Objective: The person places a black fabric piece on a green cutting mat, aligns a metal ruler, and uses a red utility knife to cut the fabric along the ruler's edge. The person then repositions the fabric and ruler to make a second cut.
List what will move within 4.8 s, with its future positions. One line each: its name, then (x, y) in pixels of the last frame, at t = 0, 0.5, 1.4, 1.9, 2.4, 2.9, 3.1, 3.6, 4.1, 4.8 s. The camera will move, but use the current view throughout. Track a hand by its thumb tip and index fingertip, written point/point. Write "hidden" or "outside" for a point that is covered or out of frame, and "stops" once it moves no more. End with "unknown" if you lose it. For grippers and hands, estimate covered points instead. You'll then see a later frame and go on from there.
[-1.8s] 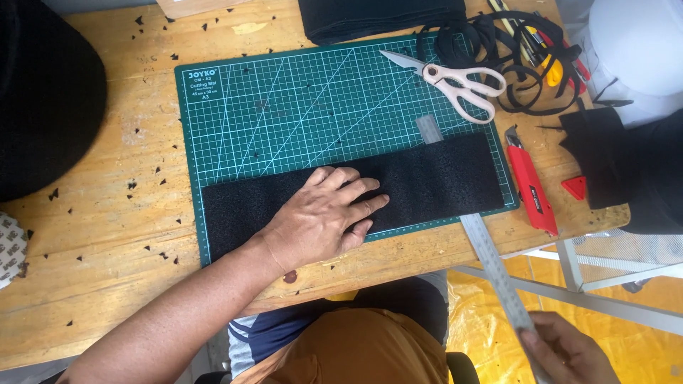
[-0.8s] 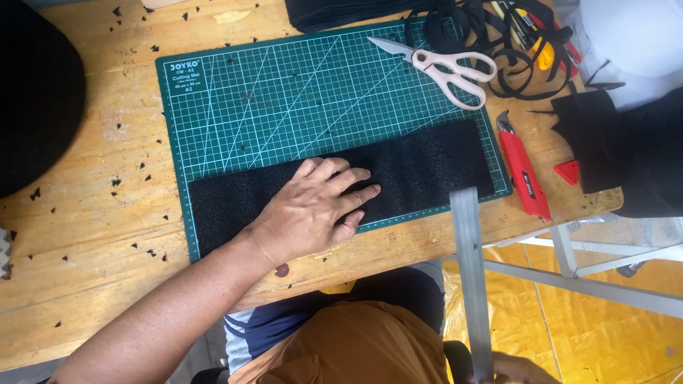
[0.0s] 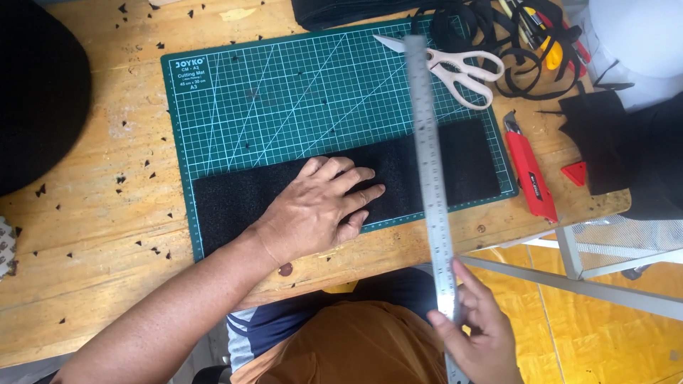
metal ruler: (435, 208) (433, 209) (398, 208) (387, 209) (375, 210) stops
left hand: (366, 215)/(382, 188) (365, 215)/(380, 188) (362, 214)/(367, 185) (363, 215)/(362, 185) (363, 213)/(367, 175) (363, 216)/(369, 171) stops
right hand: (431, 317)/(456, 263) (430, 307)/(450, 255) (399, 299)/(415, 246) (390, 296)/(404, 243) (381, 295)/(394, 242) stops

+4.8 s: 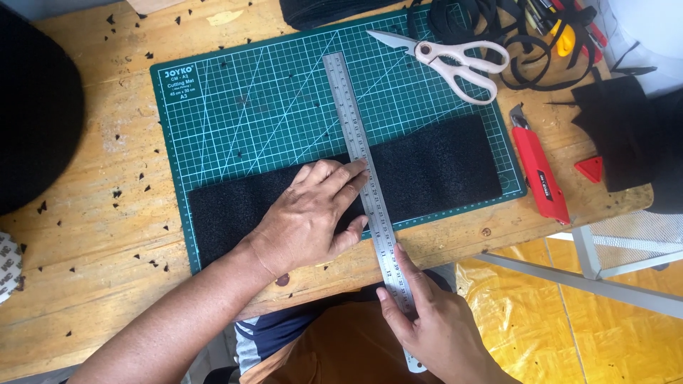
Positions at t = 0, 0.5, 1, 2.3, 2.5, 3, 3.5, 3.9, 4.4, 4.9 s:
red utility knife: (538, 169) (538, 169) (538, 169) (538, 169) (538, 169) (538, 169) (538, 169) (538, 169) (542, 158) (403, 192)
left hand: (366, 220)/(366, 173) (384, 228)/(366, 173) stops
right hand: (381, 300)/(399, 249) (382, 301)/(401, 248) (379, 301)/(400, 245) (379, 302)/(401, 247) (378, 303)/(400, 246) (379, 303)/(400, 246) (382, 306)/(401, 245) (519, 202)/(556, 173) (536, 181)/(554, 153) (399, 224)/(414, 173)

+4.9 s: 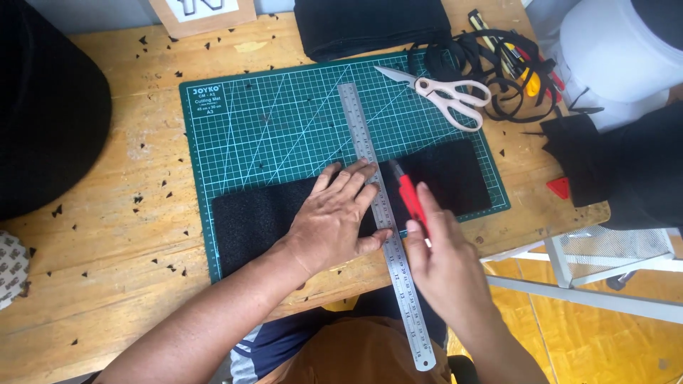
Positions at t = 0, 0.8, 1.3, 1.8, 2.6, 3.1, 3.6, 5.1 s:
black fabric strip: (352, 204) (352, 203) (351, 204) (352, 204) (353, 203) (352, 203) (351, 204) (294, 221)
red utility knife: (412, 202) (399, 199) (396, 199) (395, 198) (396, 200) (398, 211) (403, 228) (416, 277)
right hand: (409, 230)/(421, 185) (396, 223)/(401, 183) (393, 221)/(398, 181) (392, 221)/(396, 182) (391, 229)/(396, 186) (396, 242)/(400, 196) (401, 262)/(405, 217) (411, 316)/(420, 270)

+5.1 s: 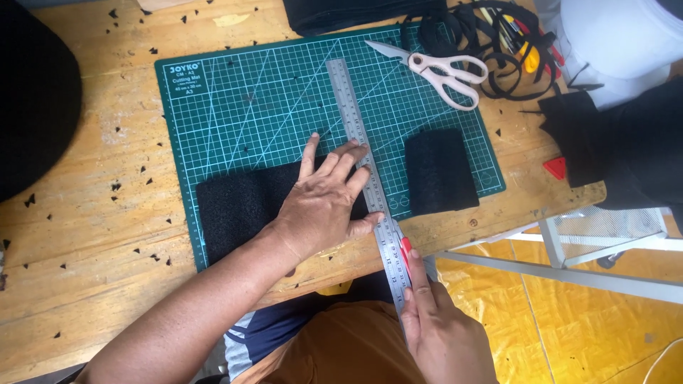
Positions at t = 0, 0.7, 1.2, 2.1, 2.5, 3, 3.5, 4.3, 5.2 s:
black fabric strip: (283, 207) (282, 209) (285, 207) (281, 177) (257, 171) (226, 159) stops
metal ruler: (377, 207) (375, 207) (379, 211) (400, 167) (402, 153) stops
red utility knife: (410, 261) (540, 158) (538, 157) (538, 157) (538, 157) hidden hidden hidden hidden
left hand: (384, 221)/(368, 169) (381, 218)/(367, 164) (382, 215)/(371, 166) (279, 226)/(317, 211) (234, 175)/(244, 144) (207, 149)/(207, 107) (203, 155)/(202, 110) (204, 159)/(191, 99) (202, 156)/(185, 93)
right hand: (404, 301)/(414, 254) (536, 174)/(548, 146) (457, 216)/(449, 220) (400, 214)/(399, 180) (291, 255)/(281, 215) (256, 255)/(217, 234) (258, 257)/(212, 248) (277, 263)/(208, 259) (272, 260)/(211, 257)

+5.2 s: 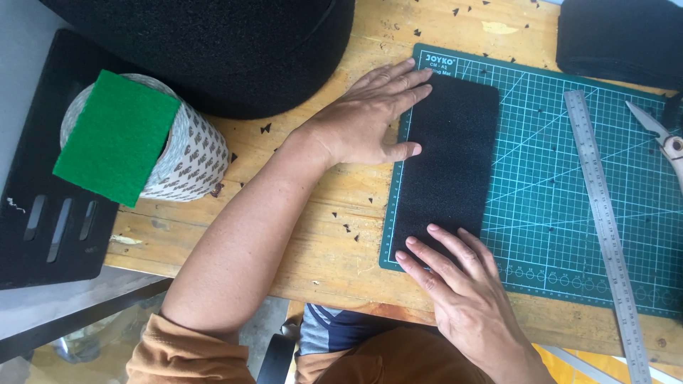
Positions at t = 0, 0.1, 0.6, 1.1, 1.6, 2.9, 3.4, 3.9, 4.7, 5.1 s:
left hand: (418, 153)/(431, 87) (418, 153)/(430, 87) (418, 151)/(429, 87) (418, 151)/(429, 86) (416, 152)/(428, 87) (419, 148)/(429, 86) (422, 145)/(428, 88) (437, 150)/(426, 108) (465, 157)/(465, 110) (466, 155)/(475, 104)
right hand: (442, 282)/(399, 255) (441, 283)/(399, 256) (439, 283)/(399, 257) (438, 282)/(398, 257) (434, 279)/(397, 257) (435, 281)/(396, 259) (432, 279)/(396, 259) (435, 281)/(398, 258) (433, 295)/(398, 256) (432, 293)/(398, 257)

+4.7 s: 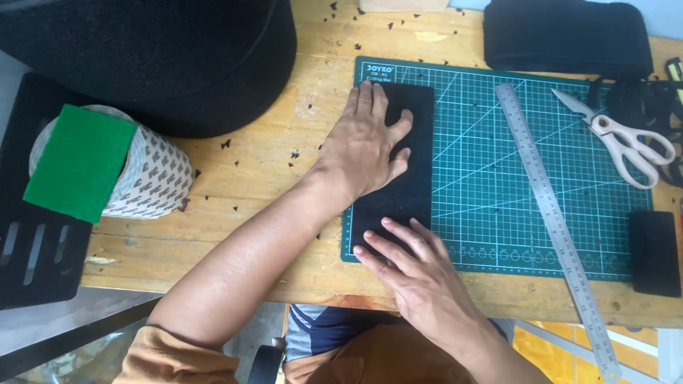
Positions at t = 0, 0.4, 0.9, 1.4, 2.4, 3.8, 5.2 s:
metal ruler: (555, 224) (555, 224) (555, 224) (555, 224) (555, 224) (552, 238) (426, 206)
right hand: (398, 284)/(358, 249) (396, 282)/(357, 249) (362, 295)/(357, 247) (339, 311)/(357, 248) (342, 310)/(359, 258) (554, 337)/(577, 301) (428, 309)/(441, 254)

